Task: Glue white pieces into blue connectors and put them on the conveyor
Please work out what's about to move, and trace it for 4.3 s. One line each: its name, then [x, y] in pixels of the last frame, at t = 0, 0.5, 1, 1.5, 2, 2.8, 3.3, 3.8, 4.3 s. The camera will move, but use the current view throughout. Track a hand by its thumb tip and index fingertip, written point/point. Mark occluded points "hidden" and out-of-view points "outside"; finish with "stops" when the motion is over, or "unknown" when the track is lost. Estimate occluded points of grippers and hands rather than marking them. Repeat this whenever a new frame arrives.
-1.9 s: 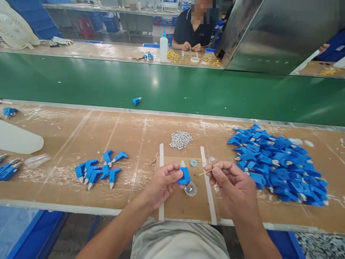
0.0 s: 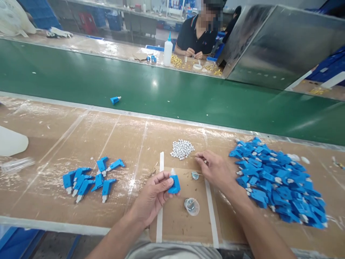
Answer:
blue connector with white tip: [174, 184] [177, 188] [180, 186] [187, 192] [186, 193] [161, 178] [162, 178] [190, 193] [195, 203]
small white piece: hidden hidden hidden hidden hidden hidden hidden [218, 186] [210, 203]
left hand: [175, 180]/[177, 179] [173, 179]/[175, 179] [179, 177]/[180, 177] [191, 188]/[191, 186] [185, 187]/[186, 185] [161, 175]/[163, 174] [162, 176]/[165, 174] [193, 188]/[193, 198] [199, 198]/[203, 206]
right hand: [198, 158]/[195, 160] [187, 156]/[184, 160] [196, 173]/[193, 173] [201, 186]/[199, 189] [197, 187]/[198, 193] [206, 179]/[206, 185] [205, 179]/[205, 183] [219, 186]/[218, 194] [217, 203]/[215, 210]

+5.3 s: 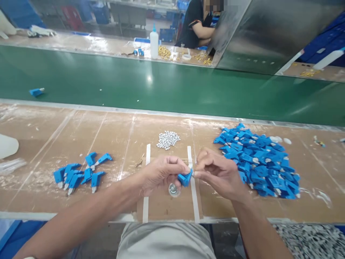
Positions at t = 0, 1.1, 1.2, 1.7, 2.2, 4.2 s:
blue connector with white tip: [185, 178] [143, 103] stops
blue connector with white tip: hidden [225, 121] [225, 121] [225, 160] [169, 150] [153, 171]
left hand: [192, 167]/[187, 173] [221, 122]/[221, 122] [222, 124]/[223, 123] [214, 157]/[215, 150] [170, 148]/[172, 149] [152, 167]/[157, 164]
right hand: [195, 173]/[200, 173] [236, 178]/[234, 185] [238, 171]/[233, 170] [226, 167]/[226, 155] [193, 182]/[193, 171] [184, 195]/[183, 193]

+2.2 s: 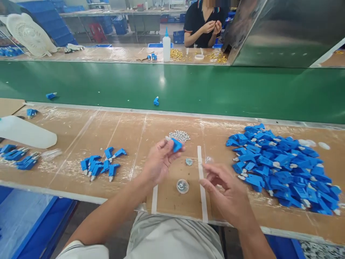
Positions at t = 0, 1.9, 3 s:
blue connector with white tip: [176, 145] [161, 165] [176, 178]
thin wooden glue stick: [196, 160] hidden [184, 170]
left hand: [177, 143]/[180, 144] [160, 160]/[164, 158] [178, 170]/[181, 180]
right hand: [200, 178]/[199, 167] [190, 190]/[189, 188] [194, 170]/[192, 170]

